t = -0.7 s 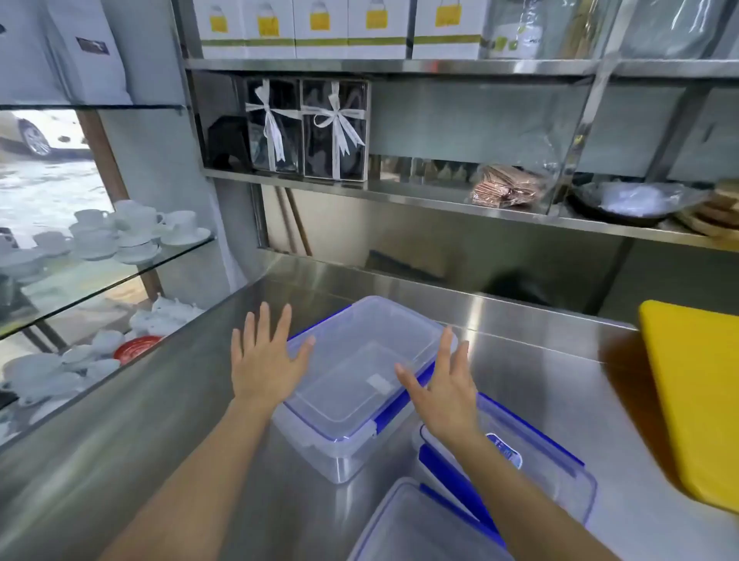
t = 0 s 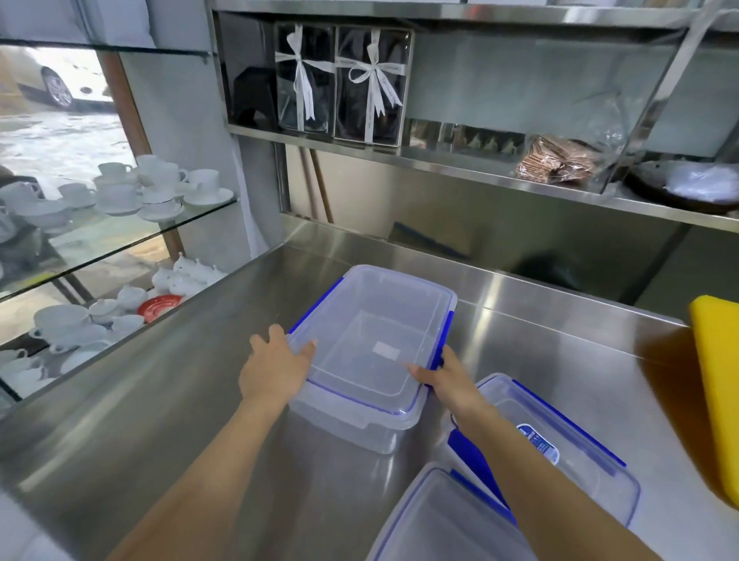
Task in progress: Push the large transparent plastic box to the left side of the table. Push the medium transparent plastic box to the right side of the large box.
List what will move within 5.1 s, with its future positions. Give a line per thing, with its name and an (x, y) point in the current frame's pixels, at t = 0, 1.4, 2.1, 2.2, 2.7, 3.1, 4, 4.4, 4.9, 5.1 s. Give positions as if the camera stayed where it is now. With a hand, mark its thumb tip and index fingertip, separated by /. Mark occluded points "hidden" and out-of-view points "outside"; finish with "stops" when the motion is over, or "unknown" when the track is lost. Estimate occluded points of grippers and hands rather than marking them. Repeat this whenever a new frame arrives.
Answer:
large clear plastic box with blue clips: (369, 352) (393, 302) (382, 302) stops
clear plastic box with blue clips and blue label: (540, 460) (540, 460) (528, 461) (528, 461) (534, 425) (532, 417) (513, 327) stops
small clear plastic box with blue clips and white sticker: (448, 526) (448, 526) (448, 526) (448, 526) (448, 526) (448, 526) (448, 526) (448, 526) (448, 526) outside
left hand: (312, 337)/(281, 341) (379, 335)/(360, 291) (496, 439)/(452, 420) (498, 452)/(455, 427) (556, 446)/(495, 374) (531, 484)/(513, 390) (495, 390)/(487, 328) (495, 392)/(476, 351) (472, 483)/(442, 452) (455, 527)/(429, 491)
right hand: (405, 363)/(418, 341) (399, 347)/(430, 296) (525, 433)/(533, 399) (529, 433)/(540, 416) (544, 401)/(587, 407) (555, 494)/(555, 395) (522, 361)/(540, 338) (518, 377)/(535, 353) (482, 516)/(472, 495) (478, 536)/(474, 516)

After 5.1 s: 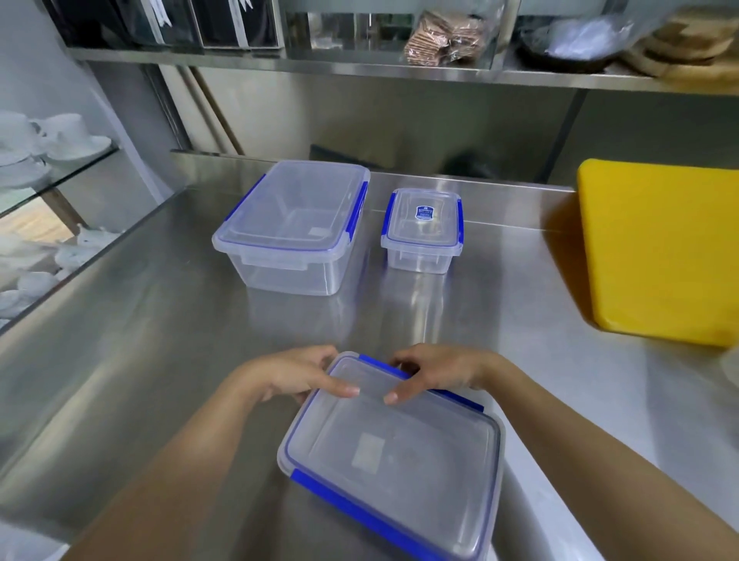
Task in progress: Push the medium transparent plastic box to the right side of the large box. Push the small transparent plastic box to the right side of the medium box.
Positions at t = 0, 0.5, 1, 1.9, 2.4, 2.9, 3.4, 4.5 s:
clear plastic box with blue clips and blue label: (423, 228) (423, 228) (423, 228) (423, 228) (423, 228) (423, 228) (426, 220) (404, 213)
small clear plastic box with blue clips and white sticker: (395, 456) (418, 368) (455, 335) (509, 268) (512, 244) (536, 247) (544, 252) (544, 252)
left hand: (360, 396)/(347, 377) (382, 317)/(360, 287) (455, 391)/(400, 299) (509, 286)/(490, 261) (514, 258)/(498, 237) (523, 263)/(519, 242) (422, 213)/(394, 196) (333, 221)/(314, 202)
right hand: (382, 398)/(383, 386) (423, 317)/(434, 330) (461, 291)/(484, 279) (523, 299)/(542, 260) (520, 261)/(546, 231) (545, 269)/(571, 236) (447, 244)/(462, 211) (299, 259)/(323, 216)

